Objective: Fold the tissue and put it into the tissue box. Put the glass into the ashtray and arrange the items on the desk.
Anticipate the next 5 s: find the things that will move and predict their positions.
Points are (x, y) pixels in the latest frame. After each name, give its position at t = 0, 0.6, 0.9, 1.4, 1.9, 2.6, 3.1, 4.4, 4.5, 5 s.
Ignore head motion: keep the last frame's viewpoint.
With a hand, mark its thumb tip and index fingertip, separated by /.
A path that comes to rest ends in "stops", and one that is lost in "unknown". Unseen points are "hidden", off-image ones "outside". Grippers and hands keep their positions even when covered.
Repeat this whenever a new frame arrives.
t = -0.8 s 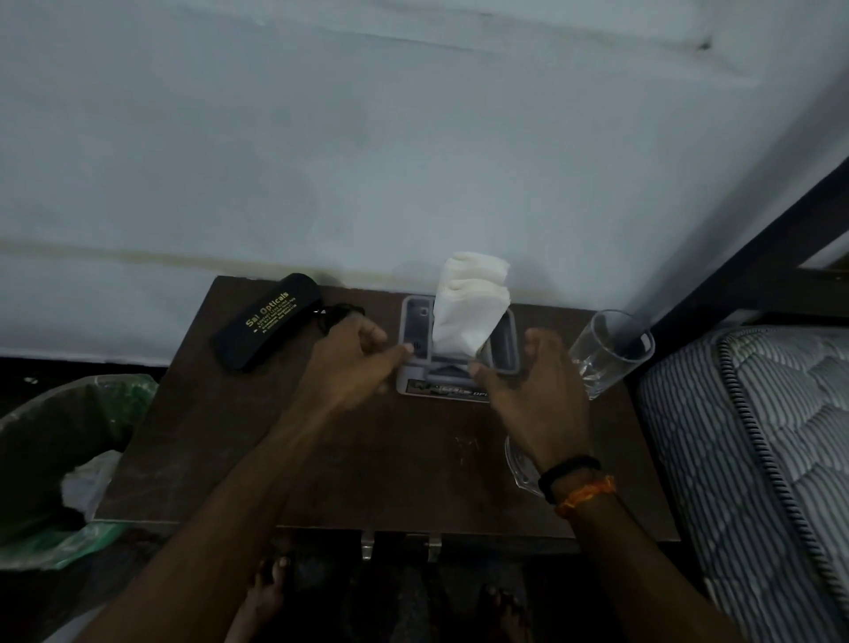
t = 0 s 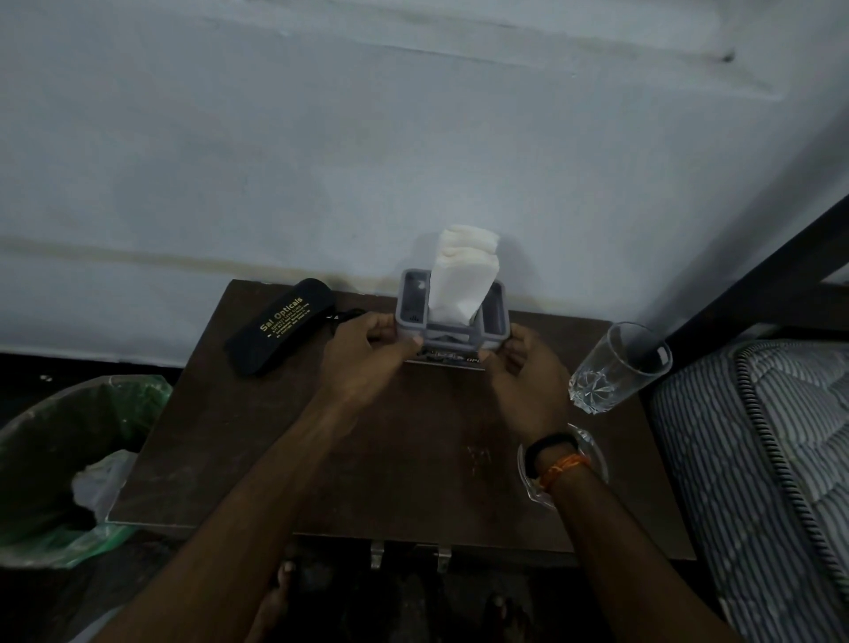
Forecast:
clear drinking glass: (617, 369) (617, 369) (617, 369) (620, 369) (637, 390) (589, 446) (583, 439) (597, 324) stops
glass ashtray: (562, 467) (562, 467) (562, 467) (562, 467) (562, 467) (562, 467) (563, 466) (574, 347) stops
left hand: (421, 338)/(412, 322) (500, 446)/(486, 383) (495, 461)/(491, 402) (478, 442)/(473, 393) (475, 440)/(470, 389) stops
right hand: (485, 351)/(501, 323) (619, 342)/(654, 329) (586, 347)/(683, 331) (584, 361)/(646, 350) (600, 389)/(657, 363) (553, 452)/(614, 413) (517, 500)/(583, 453) (549, 355)/(586, 331) (547, 362)/(587, 330) (532, 415)/(542, 389)

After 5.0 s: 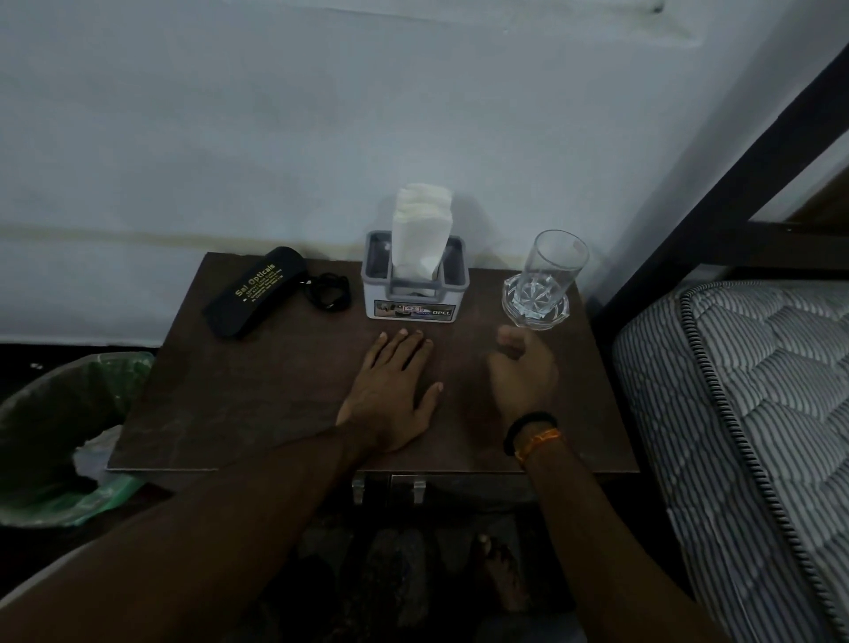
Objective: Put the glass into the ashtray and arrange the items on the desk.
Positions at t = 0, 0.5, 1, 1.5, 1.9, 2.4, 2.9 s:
gray tissue holder with white tissues: (415, 277) (415, 277) (435, 280) stops
black eyeglass case: (255, 292) (255, 292) (255, 292) (267, 279) (258, 285) stops
black wristwatch: (328, 292) (328, 292) (328, 292) (328, 292) (325, 290) (343, 289) (351, 288)
left hand: (441, 383)/(430, 338) (379, 329)/(334, 283) (418, 347)/(403, 286) (287, 309)/(268, 284) (260, 313)/(247, 268) (217, 311)/(226, 263) (222, 308)/(232, 260)
right hand: (491, 357)/(501, 334) (422, 339)/(448, 302) (435, 337)/(458, 302) (397, 337)/(394, 336) (313, 310)/(319, 286) (347, 316)/(332, 296) (350, 310)/(342, 290)

